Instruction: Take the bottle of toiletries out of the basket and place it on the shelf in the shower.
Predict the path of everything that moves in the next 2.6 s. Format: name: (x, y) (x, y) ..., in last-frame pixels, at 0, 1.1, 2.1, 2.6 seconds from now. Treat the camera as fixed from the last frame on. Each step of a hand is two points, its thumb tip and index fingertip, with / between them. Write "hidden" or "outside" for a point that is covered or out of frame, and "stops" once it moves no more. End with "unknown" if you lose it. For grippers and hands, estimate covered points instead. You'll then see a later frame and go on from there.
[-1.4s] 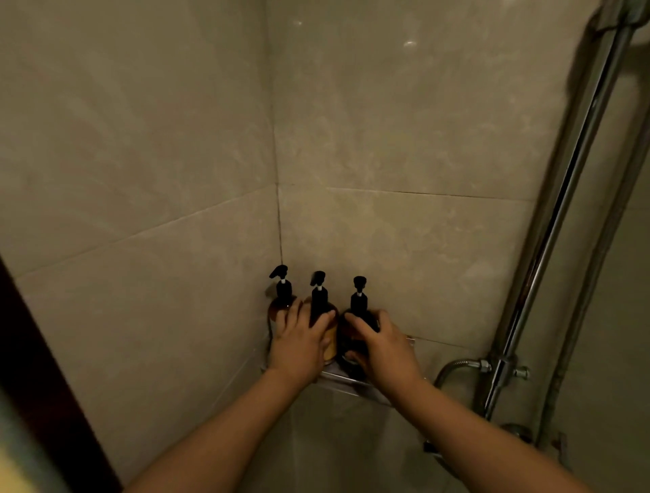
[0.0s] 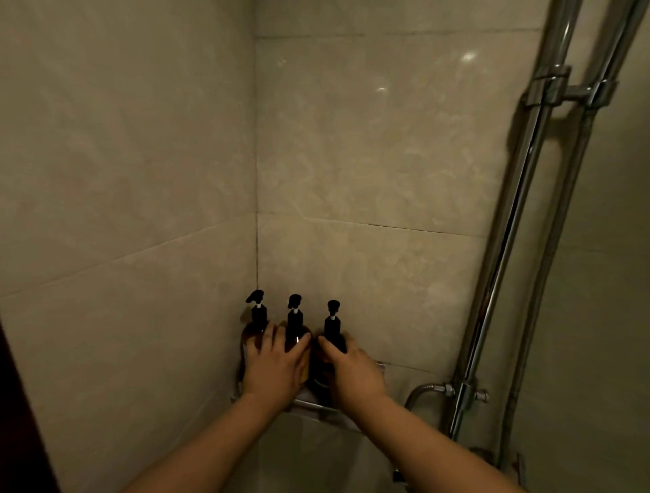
left hand: (303, 366)/(304, 334) (277, 345)/(246, 312) (287, 401)/(301, 344) (303, 392)/(306, 342)
right hand: (331, 374)/(320, 331) (314, 361)/(339, 331) (320, 381)/(329, 339) (321, 395)/(329, 341)

